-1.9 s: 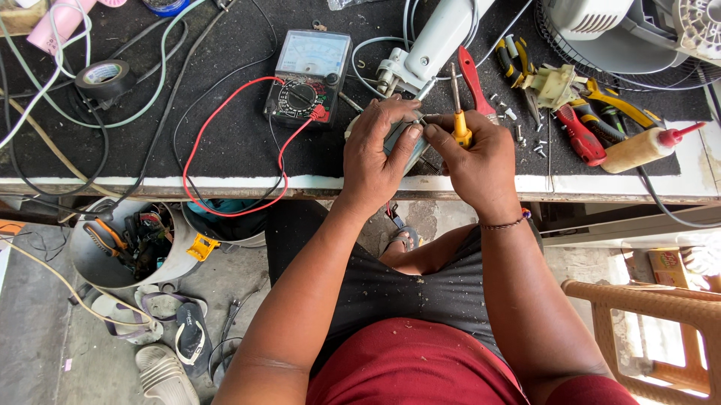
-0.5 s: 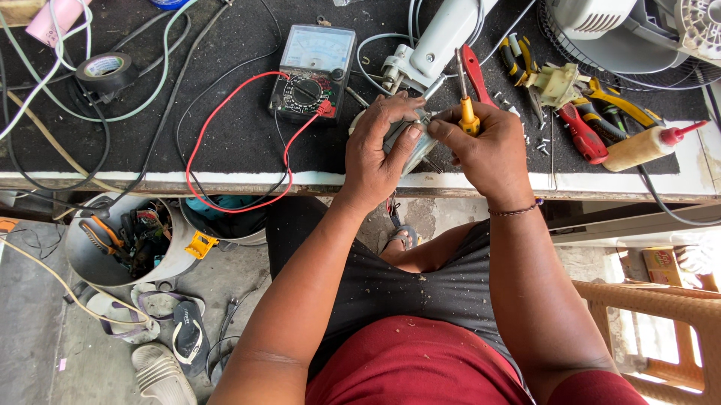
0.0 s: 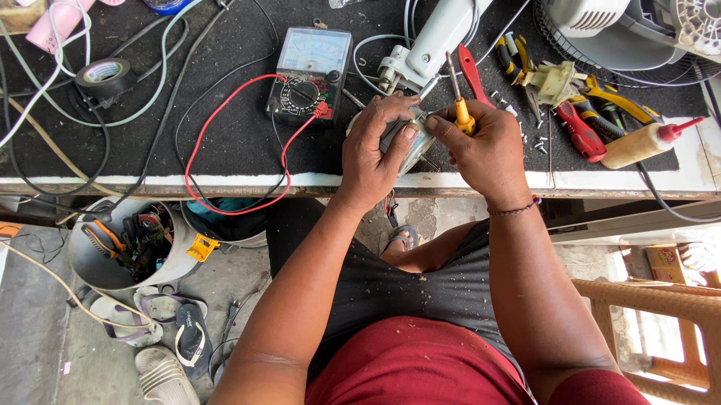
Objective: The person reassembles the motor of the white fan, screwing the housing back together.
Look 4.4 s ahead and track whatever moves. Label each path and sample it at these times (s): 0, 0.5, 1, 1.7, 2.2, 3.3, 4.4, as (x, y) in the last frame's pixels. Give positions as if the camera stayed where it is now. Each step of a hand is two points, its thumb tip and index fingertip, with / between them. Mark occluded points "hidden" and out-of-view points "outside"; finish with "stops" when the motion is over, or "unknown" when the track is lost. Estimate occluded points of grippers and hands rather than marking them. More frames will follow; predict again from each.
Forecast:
left hand: (414, 124)/(414, 118) (413, 126)/(411, 122) (412, 124)/(410, 121) (414, 128)/(412, 123) (412, 127)/(412, 122) (414, 106)/(418, 96) (420, 104)/(419, 102)

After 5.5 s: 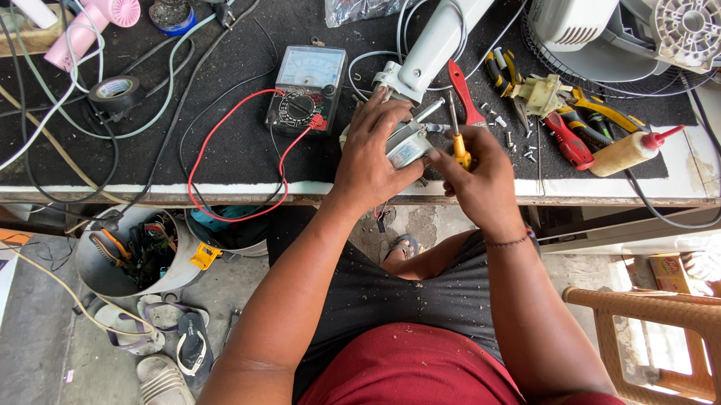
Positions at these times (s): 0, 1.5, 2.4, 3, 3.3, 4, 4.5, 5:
yellow-handled screwdriver: (458, 141) (454, 182) (468, 183) (466, 169) (479, 165) stops
right hand: (431, 152)/(446, 134) (454, 205)/(455, 179) (476, 208)/(498, 184) (495, 196)/(509, 184) (509, 191)/(522, 178) (536, 173)/(515, 182) (526, 173)/(509, 180) (515, 179)/(515, 177)

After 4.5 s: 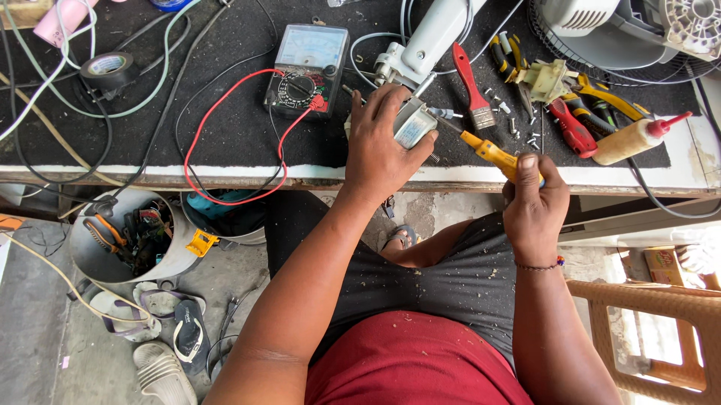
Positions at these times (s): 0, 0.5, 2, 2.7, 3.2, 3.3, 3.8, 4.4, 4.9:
left hand: (432, 133)/(411, 92) (432, 135)/(411, 93) (430, 134)/(408, 93) (431, 136)/(409, 95) (431, 138)/(415, 88) (431, 138)/(413, 90) (430, 137)/(412, 89) (429, 138)/(401, 79) (430, 138)/(415, 95)
right hand: (531, 158)/(513, 166) (520, 164)/(519, 163) (549, 170)/(505, 169) (504, 172)/(514, 158) (509, 178)/(520, 165) (514, 175)/(517, 166) (508, 172)/(513, 159) (502, 178)/(516, 159) (524, 170)/(509, 162)

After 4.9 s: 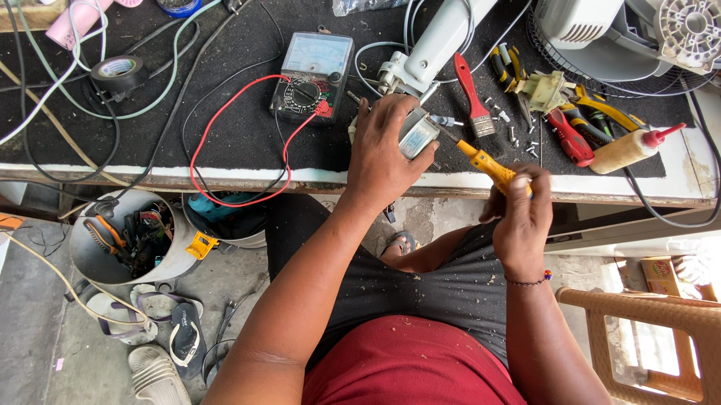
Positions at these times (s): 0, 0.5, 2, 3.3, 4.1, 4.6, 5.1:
right hand: (524, 177)/(509, 169) (502, 180)/(509, 175) (515, 175)/(514, 170) (513, 176)/(505, 181) (506, 170)/(482, 184) (486, 177)/(486, 150) (497, 167)/(480, 153)

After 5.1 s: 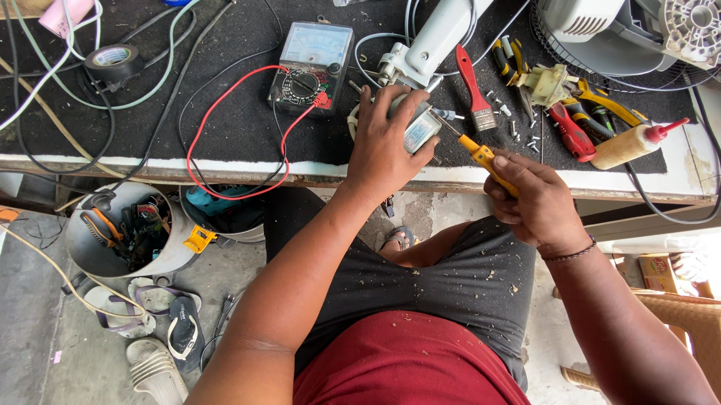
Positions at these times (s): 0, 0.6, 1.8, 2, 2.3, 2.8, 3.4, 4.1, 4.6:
yellow-handled screwdriver: (478, 152) (472, 149) (562, 102) (566, 111) (494, 129) (480, 137) (464, 134) stops
left hand: (433, 140)/(428, 92) (433, 140)/(426, 94) (436, 147)/(414, 97) (434, 146)/(413, 97) (415, 146)/(404, 109) (420, 145)/(425, 132) stops
right hand: (498, 162)/(481, 147) (484, 155)/(476, 142) (529, 109)/(535, 114) (518, 116)/(511, 108) (449, 138)/(452, 132) (431, 146)/(435, 140) (426, 146)/(424, 152) (432, 148)/(428, 155) (434, 149)/(427, 156)

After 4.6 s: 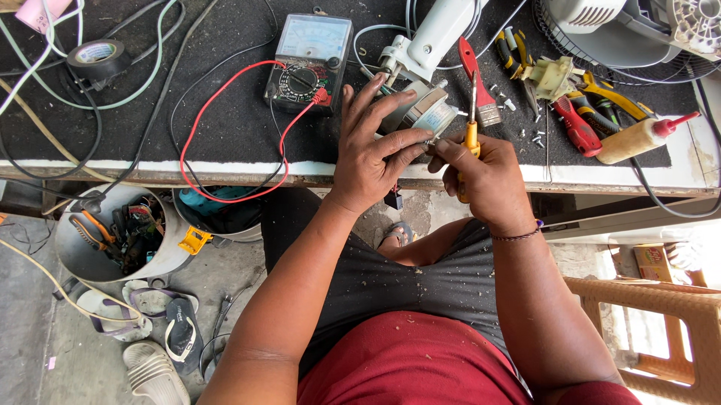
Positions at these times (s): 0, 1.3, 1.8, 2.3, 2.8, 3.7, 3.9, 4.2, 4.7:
yellow-handled screwdriver: (472, 134) (472, 128) (440, 123) (444, 130) (440, 134) (440, 125) stops
left hand: (427, 144)/(432, 134) (403, 126)/(407, 112) (403, 124)/(407, 112) (403, 123)/(408, 111) (403, 124)/(406, 112) (394, 109)/(397, 99) (396, 110)/(402, 96) stops
right hand: (441, 147)/(434, 154) (434, 138)/(445, 131) (418, 131)/(434, 123) (427, 130)/(437, 126) (424, 131)/(435, 128) (424, 124)/(436, 113) (423, 125)/(437, 119) stops

